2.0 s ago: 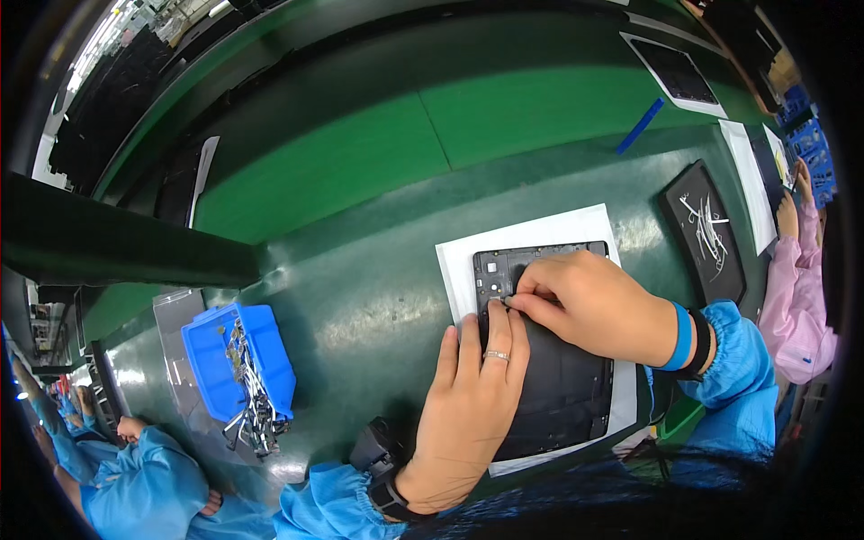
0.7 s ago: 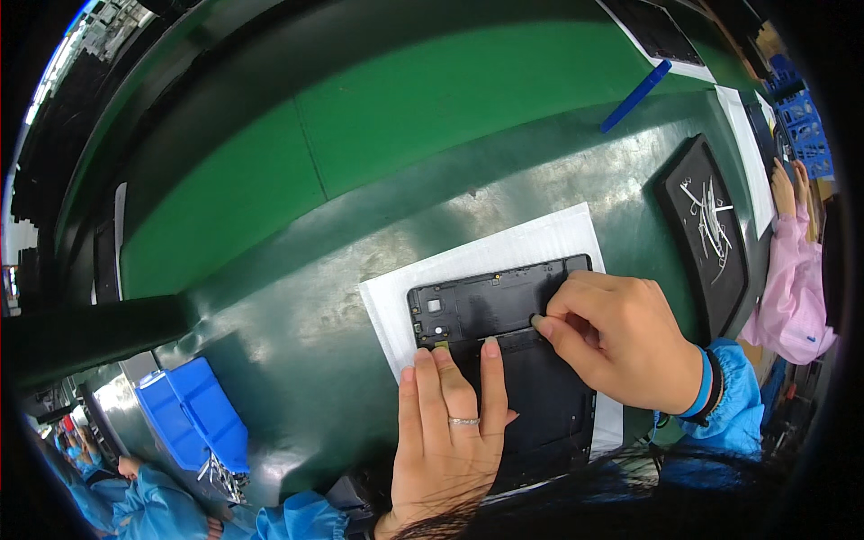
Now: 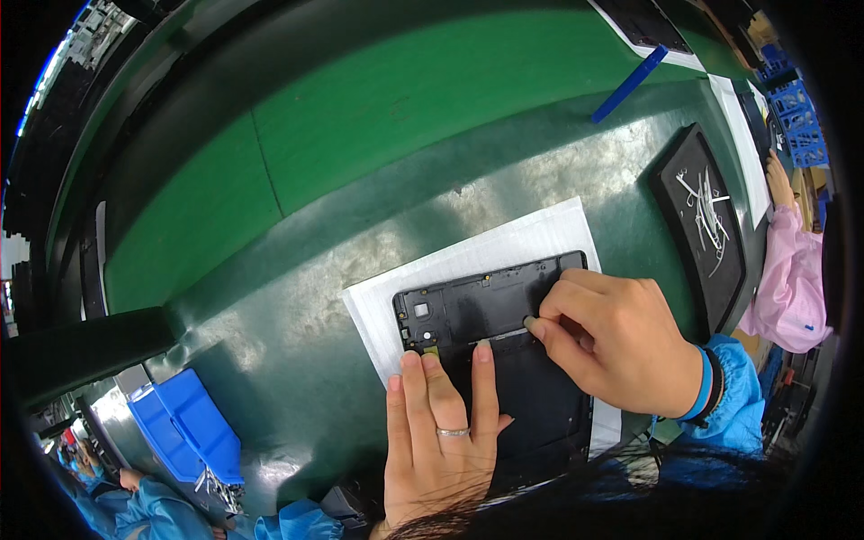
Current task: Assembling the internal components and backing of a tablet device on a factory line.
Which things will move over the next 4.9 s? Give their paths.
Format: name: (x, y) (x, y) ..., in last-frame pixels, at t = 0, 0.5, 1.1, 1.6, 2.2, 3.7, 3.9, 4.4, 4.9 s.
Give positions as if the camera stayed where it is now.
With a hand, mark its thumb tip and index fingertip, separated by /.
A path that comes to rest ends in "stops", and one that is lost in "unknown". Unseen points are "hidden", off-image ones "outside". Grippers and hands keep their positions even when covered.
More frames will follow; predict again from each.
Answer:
right hand: (544, 329)/(560, 324) (545, 330)/(561, 325) (546, 330)/(561, 323) (545, 331)/(561, 324) (547, 333)/(562, 323) (545, 334)/(557, 325) (544, 337)/(558, 326) (553, 327)/(590, 324) (554, 312)/(611, 309)

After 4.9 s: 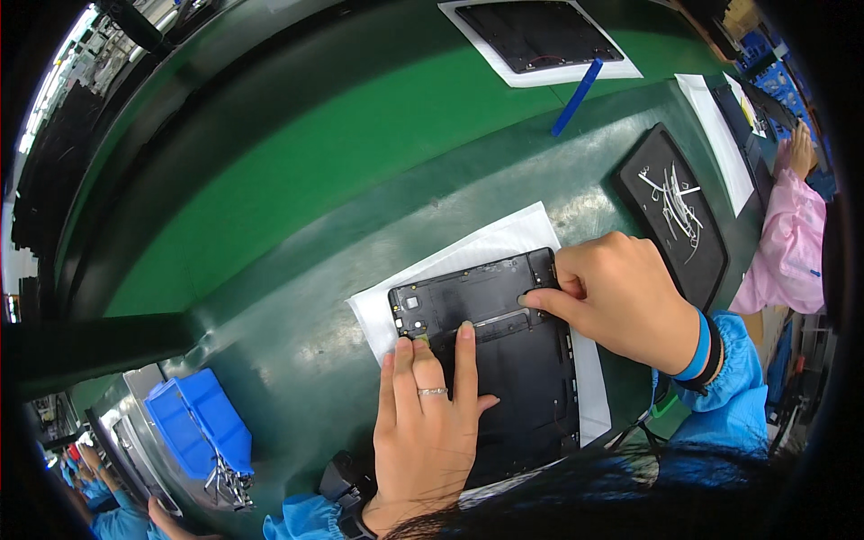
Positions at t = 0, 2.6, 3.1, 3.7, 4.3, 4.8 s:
black tablet back cover with white foam sheet: (491, 362) (109, 286) stops
black tablet back cover with white foam sheet: (537, 35) (537, 35) (537, 35) (537, 35) (537, 35) (444, 47)

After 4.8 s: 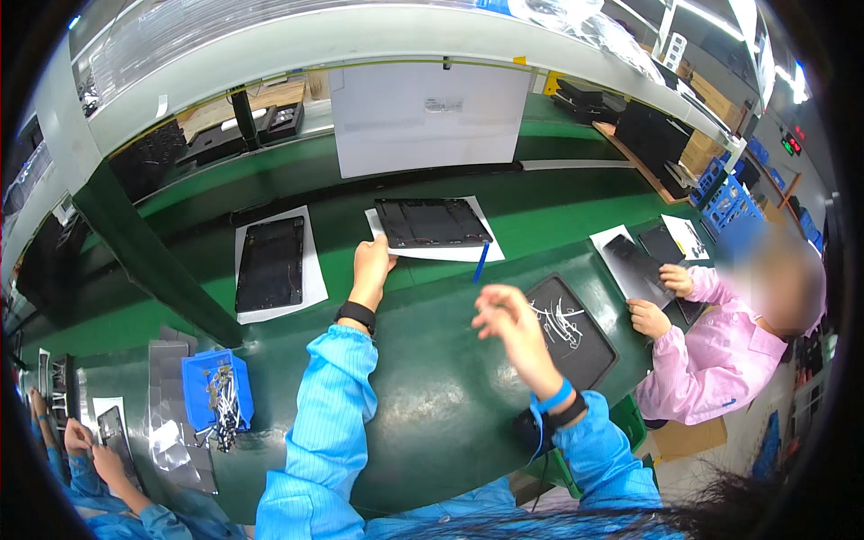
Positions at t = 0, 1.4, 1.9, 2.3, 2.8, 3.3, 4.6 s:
black tablet back cover with white foam sheet: (431, 223) (411, 377) (407, 366) (406, 364) (409, 361) (413, 363) (407, 358)
blue plastic pry tool: (481, 262) (368, 315) (435, 439) (500, 399) (480, 354) (469, 326) (483, 265)
left hand: (386, 243)/(382, 250) (389, 414)/(378, 373) (389, 426)/(373, 369) (458, 428)/(443, 371) (460, 432)/(445, 370) (463, 433)/(447, 371) (195, 360)/(189, 348)
right hand: (477, 317)/(480, 296) (355, 330)/(358, 327) (415, 442)/(411, 436) (477, 410)/(478, 404) (462, 373)/(462, 366) (450, 341)/(453, 336) (449, 330)/(442, 308)

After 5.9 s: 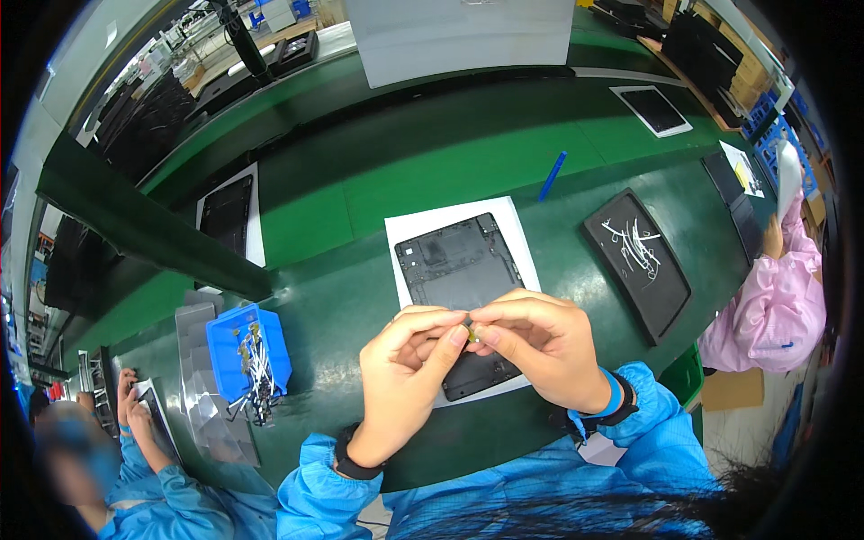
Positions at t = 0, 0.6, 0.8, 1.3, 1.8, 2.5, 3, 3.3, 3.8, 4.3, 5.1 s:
black tablet back cover with white foam sheet: (462, 286) (462, 286) (462, 286) (462, 286) (462, 286) (462, 286) (462, 286) (462, 286) (462, 286) (468, 290) (479, 316)
thin flex cable with yellow connector: (473, 333) (484, 311) (487, 309) (509, 301) (488, 323) (515, 301) (510, 304) (527, 304) (470, 290) (508, 360) (433, 277)
white adhesive backing strip: hidden hidden hidden (520, 309) (639, 238) hidden hidden hidden hidden hidden hidden
left hand: (459, 337)/(459, 313) (472, 314)/(467, 293) (477, 310)/(472, 292) (492, 294)/(504, 290) (482, 286)/(488, 275) (502, 315)/(497, 299) (499, 309)/(492, 296) (510, 320)/(501, 303) (427, 299)/(431, 285) (475, 384)/(499, 373) (442, 351)/(414, 292)
right hand: (485, 338)/(471, 316) (499, 323)/(501, 291) (503, 321)/(507, 289) (526, 316)/(535, 290) (642, 235)/(645, 231) (516, 322)/(521, 310) (533, 330)/(537, 320) (532, 326)/(536, 316) (645, 267)/(647, 264) (515, 363)/(504, 352) (439, 274)/(452, 273)

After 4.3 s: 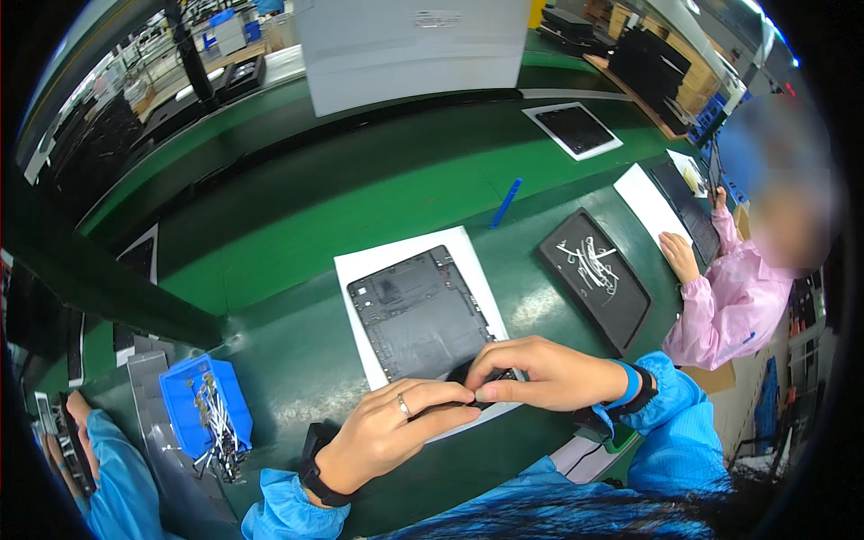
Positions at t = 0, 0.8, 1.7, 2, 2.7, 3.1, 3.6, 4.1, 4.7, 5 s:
black tablet back cover with white foam sheet: (425, 328) (401, 331) (404, 317) (407, 313) (398, 290) (399, 286) (401, 287) (399, 273) stops
thin flex cable with yellow connector: (475, 396) (387, 316) (390, 319) (397, 311) (401, 312) (403, 319) stops
left hand: (445, 424)/(469, 410) (405, 390)/(369, 333) (405, 385)/(386, 330) (406, 374)/(388, 331) (410, 359)/(391, 326) (413, 361)/(391, 329) (419, 370)/(399, 331) (421, 368)/(396, 327) (428, 359)/(403, 322) (432, 357)/(407, 320)
right hand: (484, 398)/(470, 387) (393, 312)/(406, 309) (394, 317)/(406, 313) (421, 301)/(430, 302) (434, 299)/(444, 299) stops

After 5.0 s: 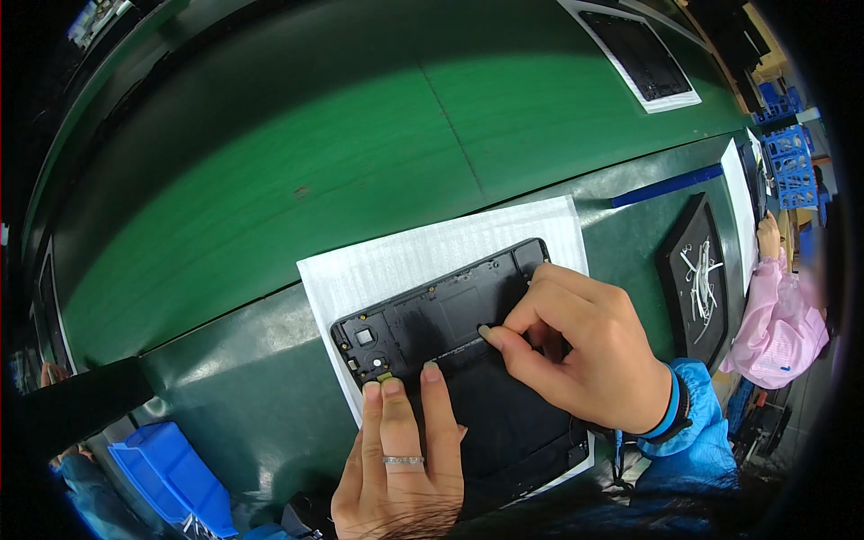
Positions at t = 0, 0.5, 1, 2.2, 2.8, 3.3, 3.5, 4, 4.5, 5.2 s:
black tablet back cover with white foam sheet: (470, 378) (477, 373) (478, 379) (443, 318) (375, 208) (211, 131) (225, 126) (194, 157) stops
black tablet back cover with white foam sheet: (635, 55) (635, 55) (635, 55) (635, 55) (635, 55) (635, 55) (635, 55) (635, 55) (559, 50) (486, 379)
blue plastic pry tool: (666, 185) (666, 185) (666, 185) (666, 185) (666, 185) (666, 185) (666, 185) (666, 185) (666, 185) (688, 192)
left hand: (476, 402)/(442, 349) (458, 415)/(433, 369) (468, 403)/(440, 354) (392, 407)/(372, 397) (308, 314)/(248, 259) (150, 195)/(134, 174) (206, 175)/(168, 132) (534, 112)/(526, 103) (476, 82)/(459, 82) (503, 426)/(474, 385)
right hand: (499, 339)/(528, 338) (509, 334)/(534, 330) (498, 323)/(548, 273) (532, 385)/(557, 379) (568, 380)/(565, 376) (562, 438)/(561, 425) (563, 441)/(563, 431) (556, 453)/(556, 443) (557, 425)/(557, 417) (593, 169)/(588, 169)

